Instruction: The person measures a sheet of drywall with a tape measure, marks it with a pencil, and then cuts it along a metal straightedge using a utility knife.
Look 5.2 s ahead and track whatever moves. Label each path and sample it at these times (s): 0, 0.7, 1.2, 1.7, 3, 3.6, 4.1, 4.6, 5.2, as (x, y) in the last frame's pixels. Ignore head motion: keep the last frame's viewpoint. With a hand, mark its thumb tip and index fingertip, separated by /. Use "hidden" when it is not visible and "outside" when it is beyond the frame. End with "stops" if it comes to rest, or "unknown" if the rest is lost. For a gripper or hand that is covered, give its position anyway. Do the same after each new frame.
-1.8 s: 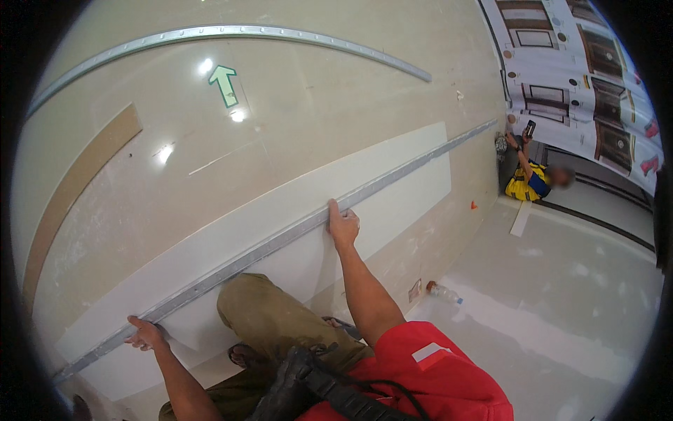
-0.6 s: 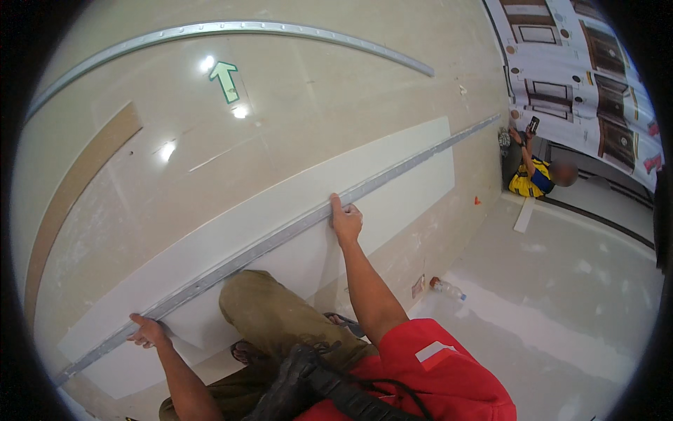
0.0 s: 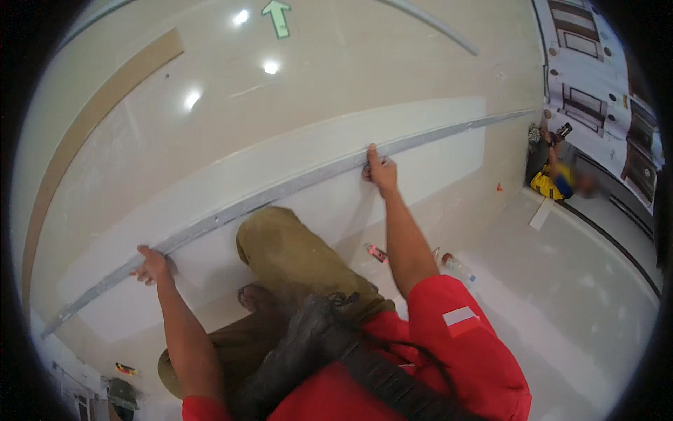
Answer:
long metal channel straightedge: (247, 205) (249, 204) (222, 205) (194, 232) (152, 255) (152, 255) (147, 258) (143, 260) (141, 261)
red and black utility knife: (376, 253) (352, 234) (339, 223) (167, 269) (182, 240) (183, 240) (140, 217) (135, 187) (135, 187)
left hand: (137, 242)/(132, 274) (152, 237)/(139, 263) (152, 246)/(136, 260) (115, 287)/(105, 294) (111, 281)/(110, 292) stops
right hand: (372, 149)/(371, 165) (376, 249)/(380, 245) (352, 178)/(353, 176) (198, 226)/(202, 221) (202, 228)/(211, 229) (193, 237)/(190, 221) (148, 218)/(135, 205) (162, 257)/(146, 243) (158, 261)/(146, 247)

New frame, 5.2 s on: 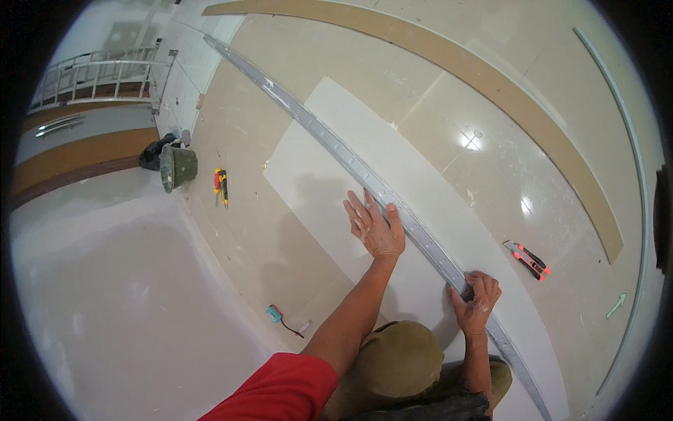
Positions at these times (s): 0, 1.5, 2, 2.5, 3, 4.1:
long metal channel straightedge: (452, 274) (452, 271) (451, 271) (451, 271) (450, 271) (482, 313)
right hand: (453, 291)/(468, 278) (453, 290)/(469, 278) (453, 291)/(468, 278) (453, 291)/(468, 278) (452, 290)/(468, 278) outside

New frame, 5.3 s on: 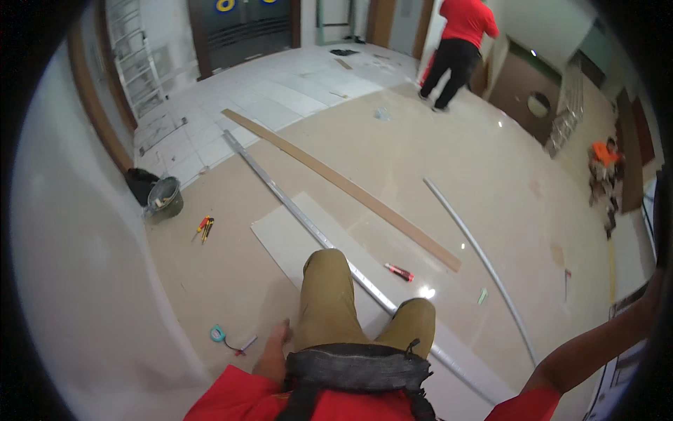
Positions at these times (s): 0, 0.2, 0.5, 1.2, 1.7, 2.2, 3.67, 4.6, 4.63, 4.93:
long metal channel straightedge: (379, 296) (379, 296) (379, 296) (379, 296) (379, 296) (361, 273) (350, 273) stops
red and black utility knife: (400, 273) (400, 273) (400, 273) (391, 268) (413, 286) (424, 290) (298, 193) (304, 204) (301, 203) (291, 198)
left hand: (277, 320)/(274, 318) (275, 268)/(276, 278) (266, 305)/(264, 309) outside (274, 282)/(262, 280) (294, 217)/(280, 213) (299, 220)/(288, 217) stops

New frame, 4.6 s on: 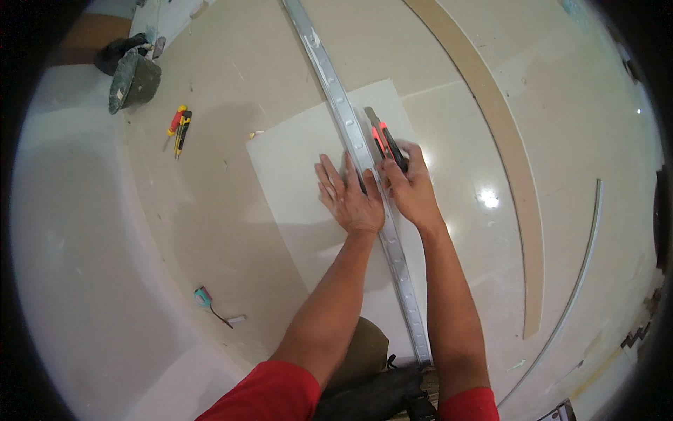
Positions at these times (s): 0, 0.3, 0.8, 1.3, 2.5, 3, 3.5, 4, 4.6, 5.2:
long metal channel straightedge: (411, 310) (409, 307) (407, 304) hidden (424, 329) (427, 312) (446, 340) (442, 348) (417, 330) (409, 312)
red and black utility knife: (387, 144) (365, 121) (361, 115) (355, 111) (393, 217) (413, 288) (428, 347) (444, 373) (402, 179) (361, 115)
right hand: (392, 160)/(396, 149) (372, 138)/(374, 109) (365, 131)/(366, 104) (366, 139)/(361, 109) (402, 250)/(400, 215) (418, 318)/(419, 287) (433, 368)/(435, 344) (442, 387)/(446, 365) (406, 198)/(409, 168) (366, 129)/(366, 107)

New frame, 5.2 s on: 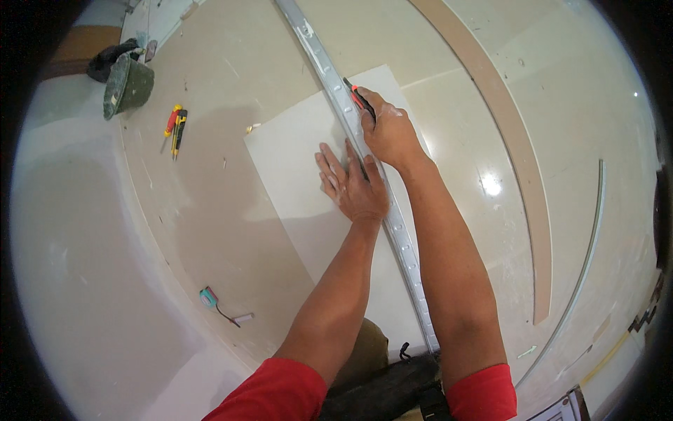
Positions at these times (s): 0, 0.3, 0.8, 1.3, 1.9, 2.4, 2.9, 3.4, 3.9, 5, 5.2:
long metal channel straightedge: (419, 300) (422, 303) (432, 320) (423, 307) (423, 321) (429, 323) (427, 326) (427, 333) (425, 341) (431, 352) (418, 344)
red and black utility knife: (361, 101) (375, 130) (410, 217) (437, 316) (459, 353) (450, 332) (450, 324) (447, 367) (452, 390) (455, 386) (450, 381)
left hand: (369, 159)/(345, 144) (367, 159)/(346, 142) (367, 155)/(343, 139) (363, 150)/(338, 134) (358, 148)/(333, 134) (363, 148)/(338, 130) (395, 220)/(369, 192) (420, 270)/(394, 253) (415, 268)/(390, 252) (418, 254)/(382, 234) (379, 237)/(366, 221)
right hand: (367, 114)/(365, 93) (381, 144)/(377, 119) (417, 245)/(415, 217) (440, 338)/(443, 316) (453, 362)/(463, 349) (432, 331)/(449, 340) (431, 326)/(447, 335) (436, 362)/(445, 364) (440, 386)/(444, 392) (442, 384)/(447, 390) (436, 380)/(445, 381)

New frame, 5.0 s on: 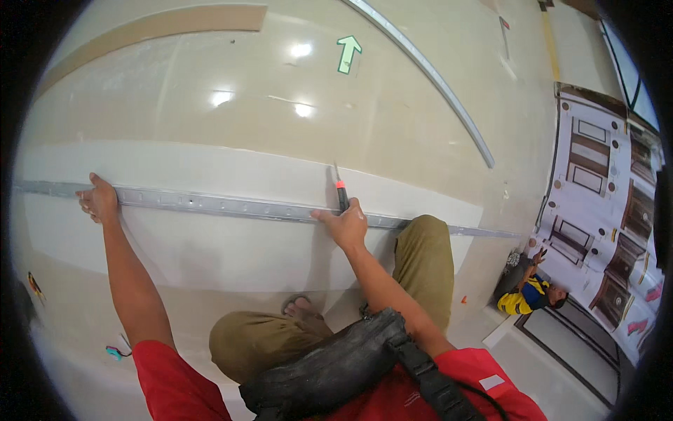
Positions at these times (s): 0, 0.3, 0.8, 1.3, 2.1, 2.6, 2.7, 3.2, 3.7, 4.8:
long metal channel straightedge: (216, 204) (191, 216) (189, 206) (192, 200) (197, 202) (200, 202) (205, 201) (208, 205) stops
red and black utility knife: (342, 195) (327, 197) (350, 196) (101, 165) (107, 185) (161, 190) (177, 191) (266, 201) (357, 212) (107, 184)
left hand: (90, 176)/(77, 199) (77, 203)/(66, 207) (84, 196)/(78, 206) (91, 191)/(84, 197) (90, 193)/(83, 199) (87, 196)/(82, 203) (87, 195)/(82, 202) (87, 196)/(79, 201) (84, 198)/(78, 203) (89, 200)/(83, 205)
right hand: (313, 212)/(343, 210) (300, 217)/(332, 205) (326, 211)/(347, 204) (112, 170)/(106, 157) (119, 184)/(104, 179) (188, 195)/(162, 186) (211, 199)/(175, 187) (299, 210)/(266, 198) (390, 224)/(357, 208) (116, 186)/(106, 177)

